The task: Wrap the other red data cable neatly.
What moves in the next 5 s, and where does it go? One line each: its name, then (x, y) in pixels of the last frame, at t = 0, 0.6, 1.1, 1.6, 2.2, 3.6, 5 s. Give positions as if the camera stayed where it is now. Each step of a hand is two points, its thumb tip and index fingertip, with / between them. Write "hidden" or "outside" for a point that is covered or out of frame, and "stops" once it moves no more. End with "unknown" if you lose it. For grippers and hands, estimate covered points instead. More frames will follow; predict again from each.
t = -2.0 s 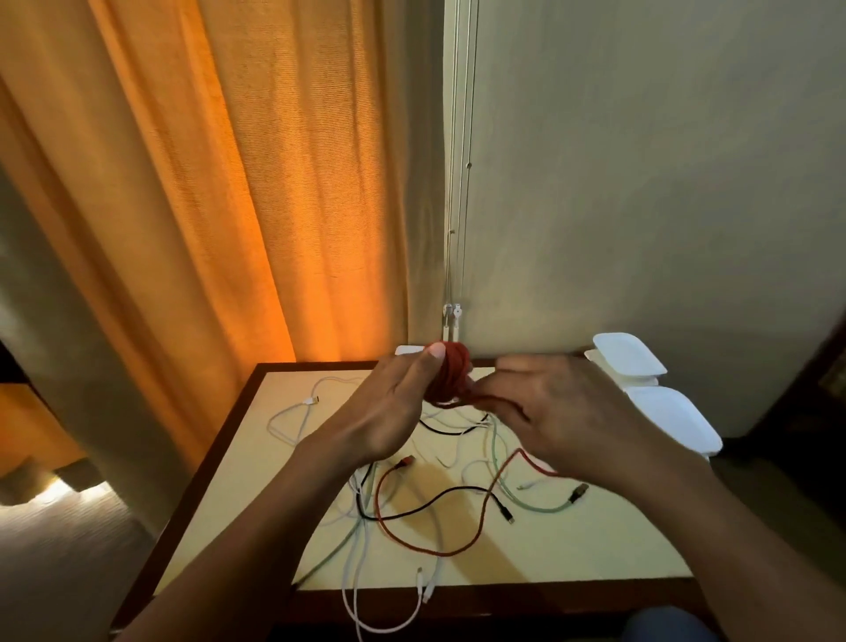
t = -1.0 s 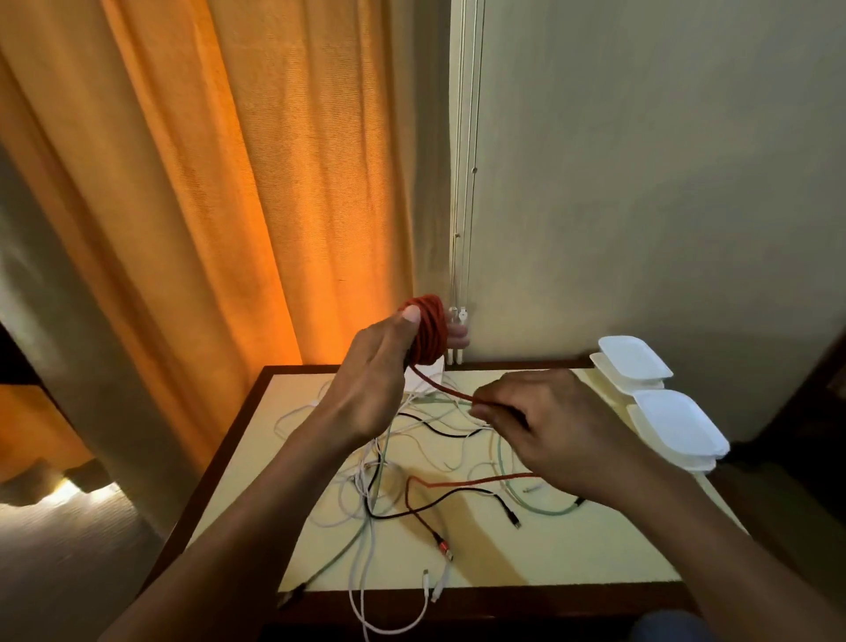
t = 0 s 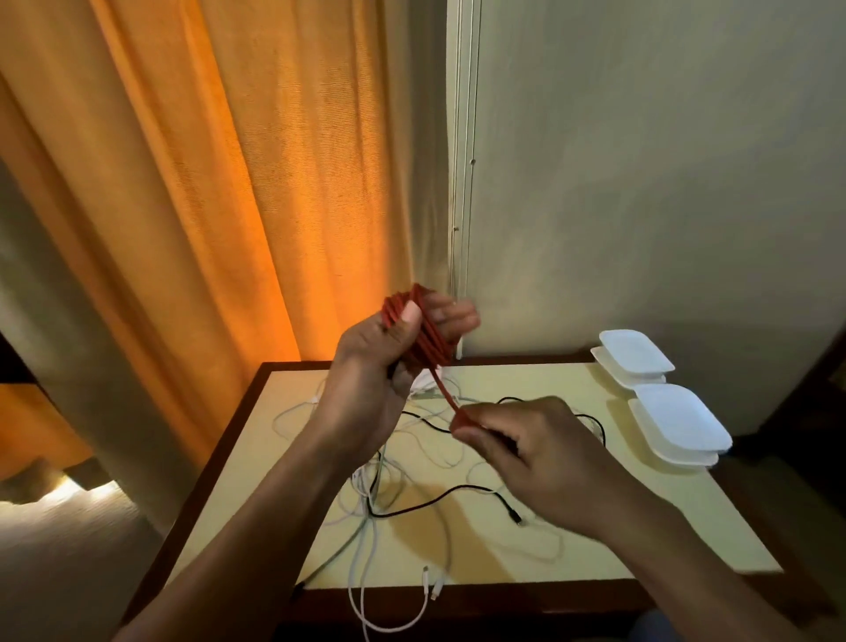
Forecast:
red data cable: (423, 334) (463, 434) (464, 436) (454, 441) (431, 443) (391, 418) (464, 445)
left hand: (416, 307)/(449, 303) (484, 424)/(482, 453) (471, 399)/(470, 438) (459, 409)/(464, 440) (438, 422)/(446, 435) (372, 400)/(388, 416) (443, 422)/(458, 447)
right hand: (455, 434)/(451, 439) (498, 367)/(482, 363) (499, 436)/(481, 439) (472, 441)/(460, 445) (449, 437)/(437, 435) (518, 437)/(516, 452) (508, 416)/(495, 431)

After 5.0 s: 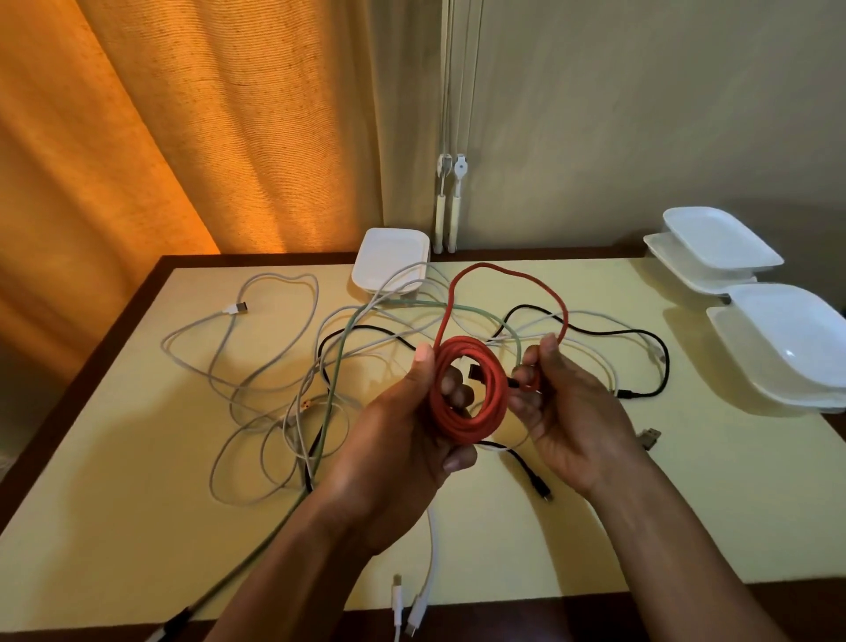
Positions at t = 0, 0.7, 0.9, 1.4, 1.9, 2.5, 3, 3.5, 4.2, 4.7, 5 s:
red data cable: (468, 388) (463, 382) (457, 377) (451, 372) (438, 369) (415, 359) (453, 373) (451, 367) (476, 372) (463, 373) (469, 377)
left hand: (430, 347)/(459, 395) (429, 351)/(480, 368) (426, 352)/(474, 365) (416, 344)/(462, 363) (407, 332)/(437, 371) (376, 329)/(414, 336) (410, 344)/(466, 350) (408, 346)/(463, 349) (443, 362)/(482, 377) (438, 363)/(472, 380) (446, 371)/(478, 382)
right hand: (544, 334)/(521, 360) (484, 373)/(467, 385) (485, 370)/(468, 391) (503, 356)/(527, 324) (505, 350)/(497, 344) (616, 337)/(603, 347) (480, 390)/(469, 378) (492, 369)/(467, 372) (515, 343)/(497, 347) (503, 364)/(510, 337) (482, 372)/(493, 359)

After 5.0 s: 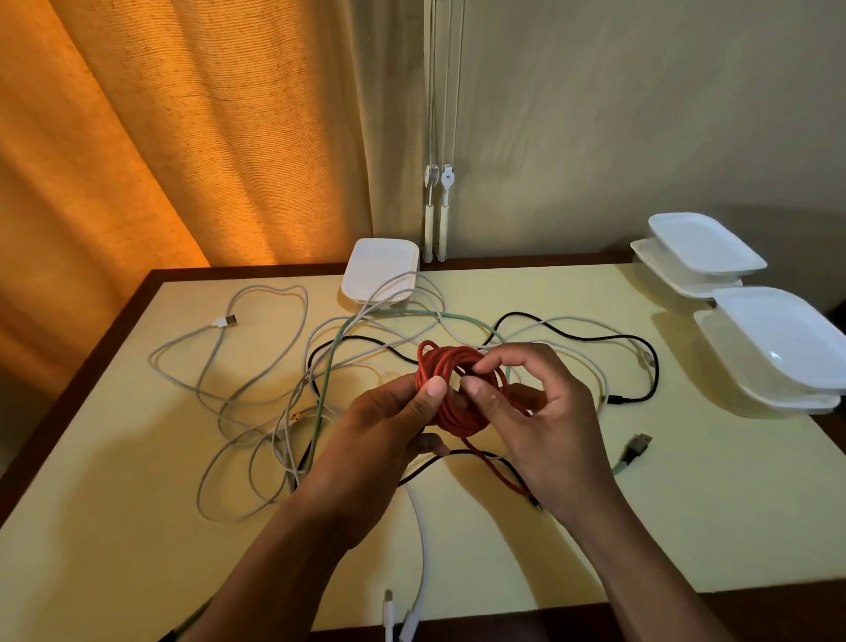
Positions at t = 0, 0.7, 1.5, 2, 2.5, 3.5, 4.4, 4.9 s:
red data cable: (456, 387) (450, 380) (405, 360) (430, 359) (448, 366) (394, 365) (428, 351) (456, 361)
left hand: (434, 380)/(467, 391) (426, 376)/(456, 375) (381, 352)/(402, 361) (403, 357)/(447, 360) (436, 369)/(468, 366) (384, 379)/(397, 391) (412, 370)/(437, 368) (432, 381)/(456, 375)
right hand: (470, 381)/(480, 368) (457, 392)/(474, 360) (648, 337)/(653, 330) (419, 411)/(439, 357) (420, 409)/(435, 373) (551, 378)/(528, 334) (474, 408)/(468, 414) (469, 413)/(461, 368)

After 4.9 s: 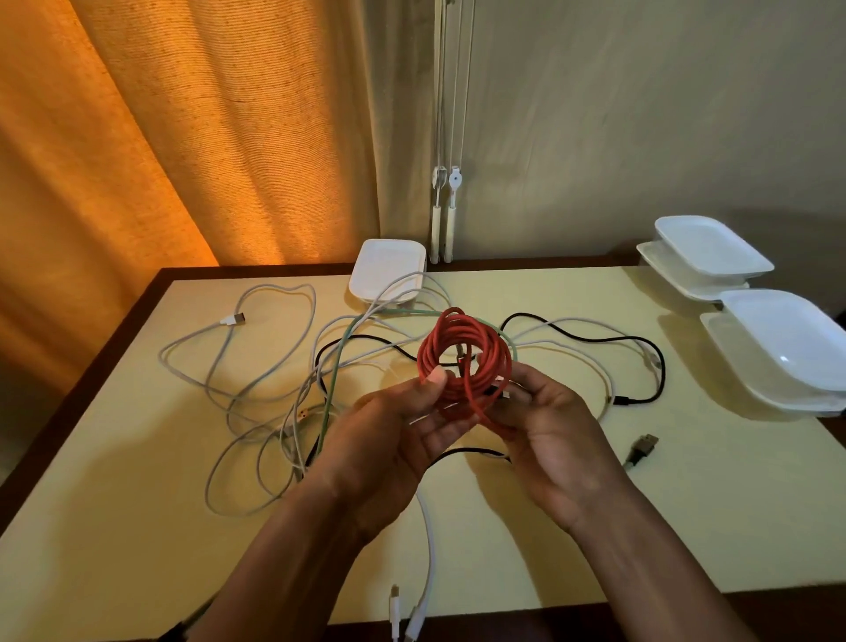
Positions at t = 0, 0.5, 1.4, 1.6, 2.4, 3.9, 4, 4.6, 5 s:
red data cable: (464, 359) (458, 360) (460, 371) (460, 371) (466, 385) (453, 382) (467, 394) (470, 400) (455, 404)
left hand: (440, 377)/(464, 372) (435, 376)/(452, 365) (447, 393)/(460, 376) (449, 390)/(463, 378) (444, 391)/(469, 387) (440, 395)/(458, 390) (450, 398)/(461, 391) (446, 395)/(460, 408) (430, 393)/(442, 379)
right hand: (477, 411)/(469, 366) (489, 408)/(473, 346) (477, 373)/(474, 352) (471, 373)/(474, 354) (458, 390)/(471, 379) (470, 394)/(479, 364) (473, 389)/(485, 357) (486, 380)/(476, 378) (469, 385)/(457, 377)

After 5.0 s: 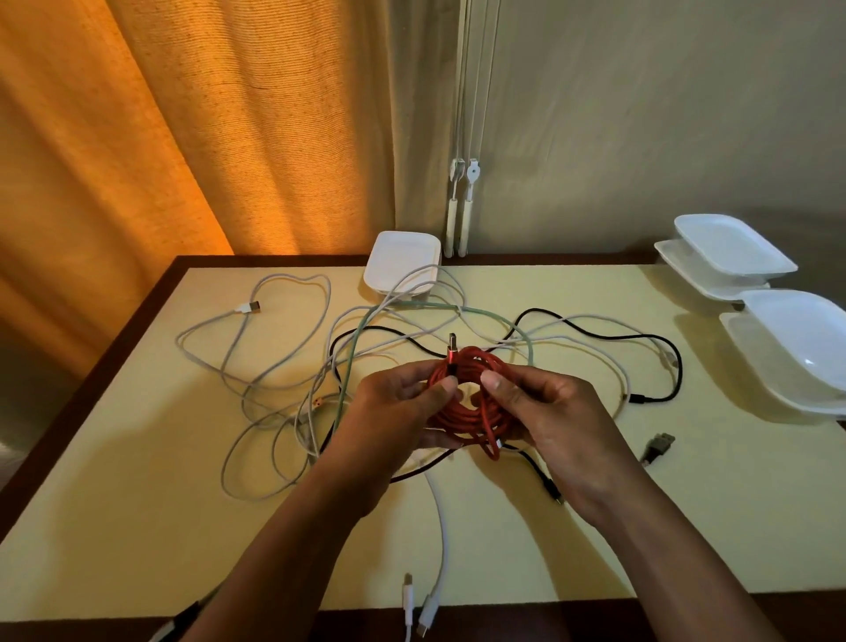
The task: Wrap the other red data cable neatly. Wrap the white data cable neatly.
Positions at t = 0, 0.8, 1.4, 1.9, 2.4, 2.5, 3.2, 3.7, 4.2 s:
red data cable: (472, 396) (160, 410) (164, 427) stops
white data cable: (431, 487) (431, 487) (431, 487) (431, 487) (431, 487) (431, 487) (431, 487) (431, 487) (458, 419)
black data cable: (430, 352) (430, 352) (430, 352) (430, 352) (445, 352) (452, 349) (460, 377) (447, 360) (447, 368)
left hand: (447, 384)/(458, 370) (154, 397)/(155, 382) (130, 412)/(155, 418) (340, 416)/(320, 396) (401, 424)/(393, 417) (420, 412)/(413, 409) (454, 427)/(444, 390) (400, 370)/(419, 357) (401, 373)/(410, 352)
right hand: (487, 376)/(475, 369) (200, 408)/(215, 389) (235, 411)/(222, 395) (432, 428)/(418, 411) (487, 439)/(478, 432) (502, 412)/(494, 409) (557, 330)/(556, 338) (594, 329)/(587, 338) (463, 444)/(484, 447)

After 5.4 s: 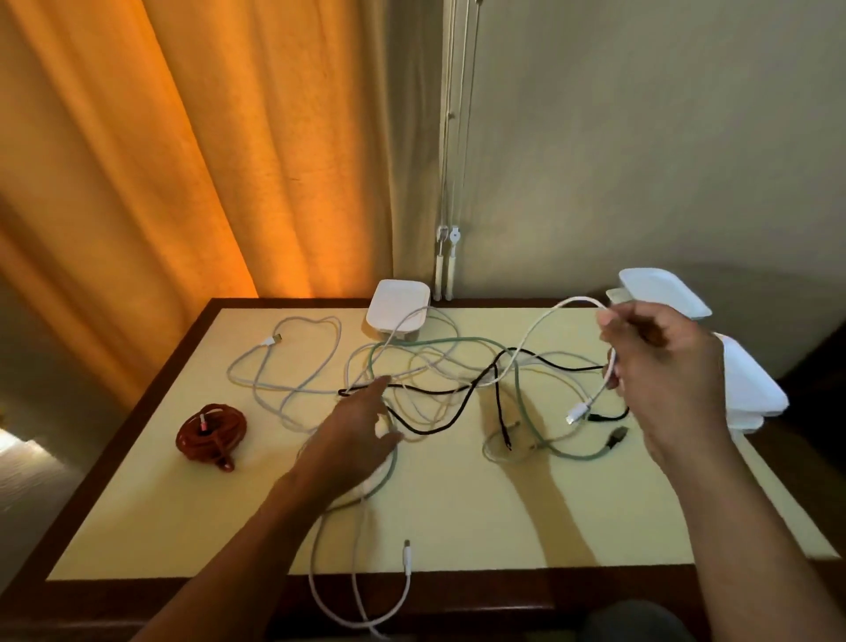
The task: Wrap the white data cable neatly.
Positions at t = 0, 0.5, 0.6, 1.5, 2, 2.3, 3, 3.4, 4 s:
white data cable: (531, 331) (501, 237) (507, 224) (507, 279) (520, 228) (497, 276) (441, 366) (439, 361) (414, 381)
left hand: (403, 438)/(389, 373) (481, 288)/(477, 310) (488, 252)/(478, 278) (503, 390)/(498, 326) (430, 327)/(410, 306) (427, 365)/(437, 376) (420, 366)/(439, 368) (421, 368)/(446, 359) (392, 325)/(408, 306)
right hand: (606, 308)/(606, 315) (647, 132)/(646, 138) (633, 196)/(638, 197) (559, 217)/(544, 233) (703, 68)/(709, 68) (597, 154)/(604, 152) (454, 365)/(441, 320) (449, 353)/(427, 328) (412, 401)/(404, 400)

